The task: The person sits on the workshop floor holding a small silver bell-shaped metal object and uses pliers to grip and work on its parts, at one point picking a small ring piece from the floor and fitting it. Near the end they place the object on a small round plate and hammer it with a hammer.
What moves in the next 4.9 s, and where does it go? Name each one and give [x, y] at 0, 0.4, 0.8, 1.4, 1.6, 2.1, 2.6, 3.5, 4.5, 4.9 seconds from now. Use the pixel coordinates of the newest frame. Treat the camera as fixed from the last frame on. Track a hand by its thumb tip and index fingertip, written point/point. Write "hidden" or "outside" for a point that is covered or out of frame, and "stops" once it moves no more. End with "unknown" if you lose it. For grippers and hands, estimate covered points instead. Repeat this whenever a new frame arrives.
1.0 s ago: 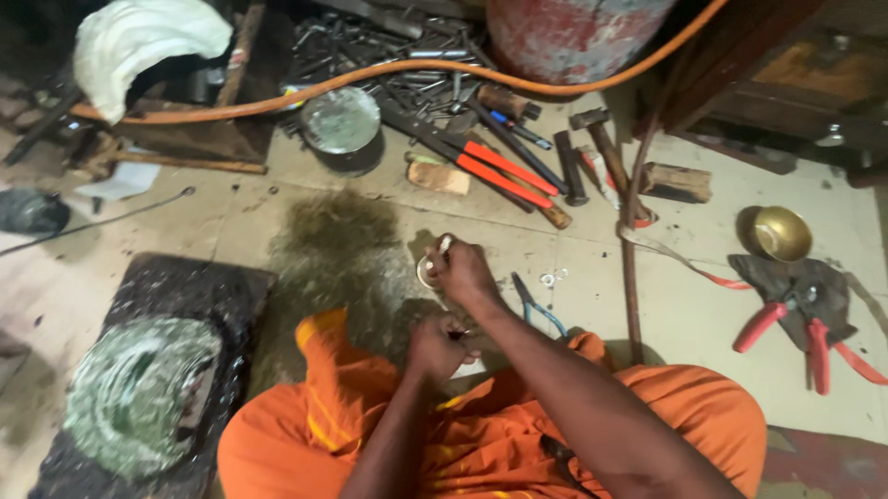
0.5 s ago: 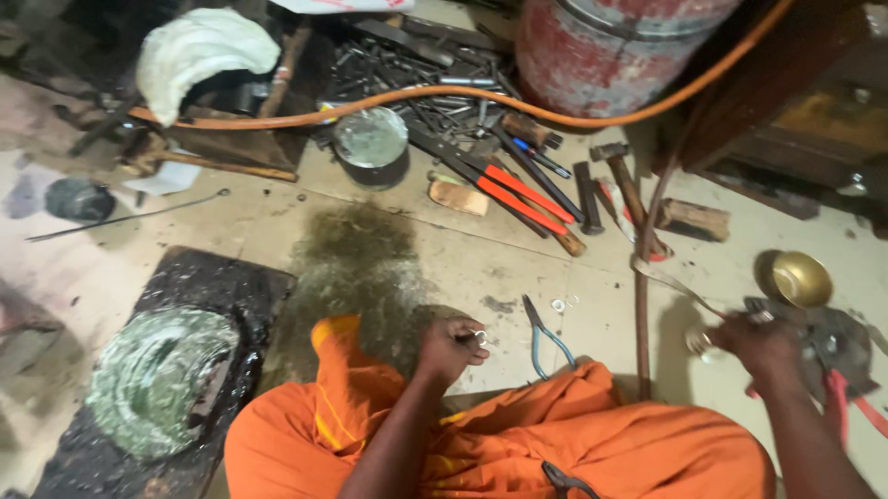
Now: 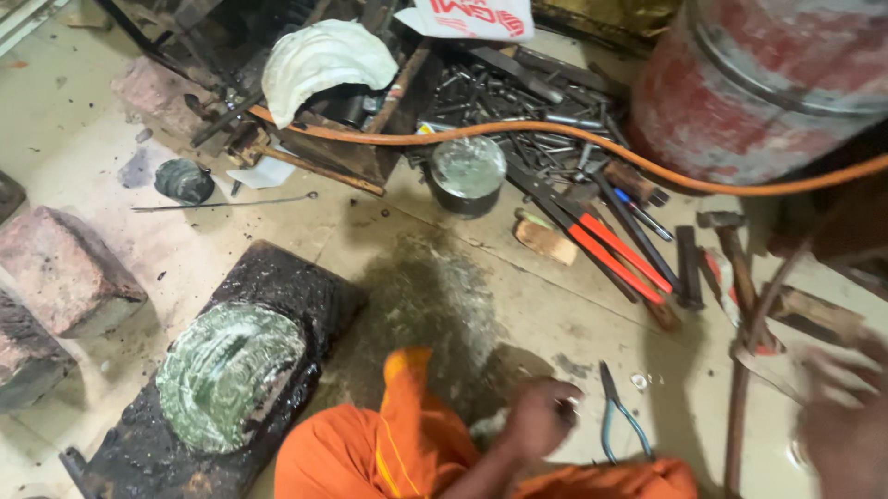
round metal anvil block: [466, 173] [455, 170] [453, 180] [502, 294] stops
small black-handled hammer: [631, 229] [631, 229] [631, 229] [631, 229] [637, 229] [637, 204] [558, 340] [552, 333] [578, 336] [568, 337]
small silver ring piece: [570, 403] hidden hidden hidden hidden hidden hidden hidden [510, 304] hidden
left hand: [572, 402]/[584, 392] [591, 420]/[600, 410] [590, 428]/[596, 417] [593, 413]/[596, 401] [609, 418]/[610, 406] [534, 357]/[548, 346] [490, 297]/[497, 287] [493, 290]/[490, 288] [515, 307]/[506, 283] [516, 306]/[514, 293]
right hand: [799, 361]/[844, 331] [435, 185]/[447, 140] [424, 181]/[455, 133] [497, 317]/[483, 270] [633, 226]/[648, 220] [641, 224]/[658, 219] [583, 406]/[588, 360] [572, 403]/[572, 351] [590, 399]/[600, 357] [585, 400]/[590, 357]

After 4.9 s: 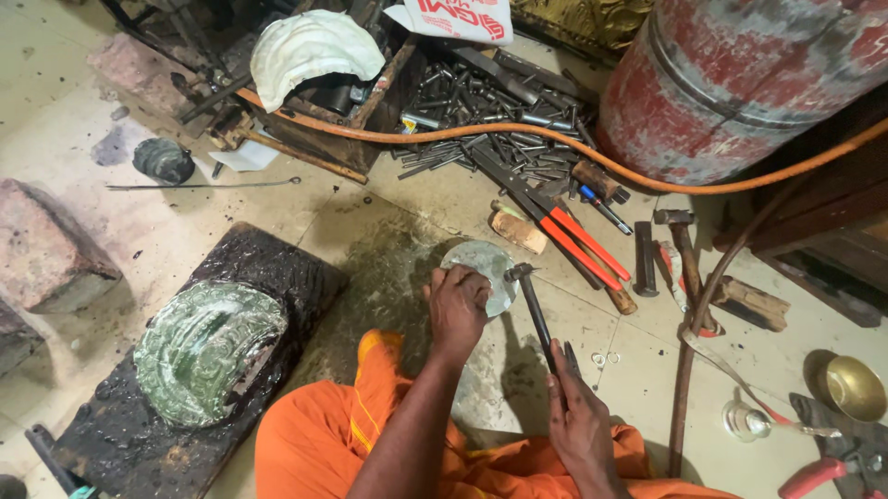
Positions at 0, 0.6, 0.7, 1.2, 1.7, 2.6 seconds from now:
small black-handled hammer: [537, 319] [535, 319] [530, 319] [530, 322] [540, 320] [510, 329]
left hand: [490, 291]/[488, 279] [489, 291]/[491, 281] [487, 286]/[491, 263] [477, 297]/[480, 238] [485, 292]/[493, 268] [473, 293]/[473, 295]
right hand: [551, 377]/[556, 338] [549, 379]/[554, 340] [547, 380]/[551, 341] [549, 395]/[549, 346] [552, 383]/[559, 343] [535, 403]/[532, 348]

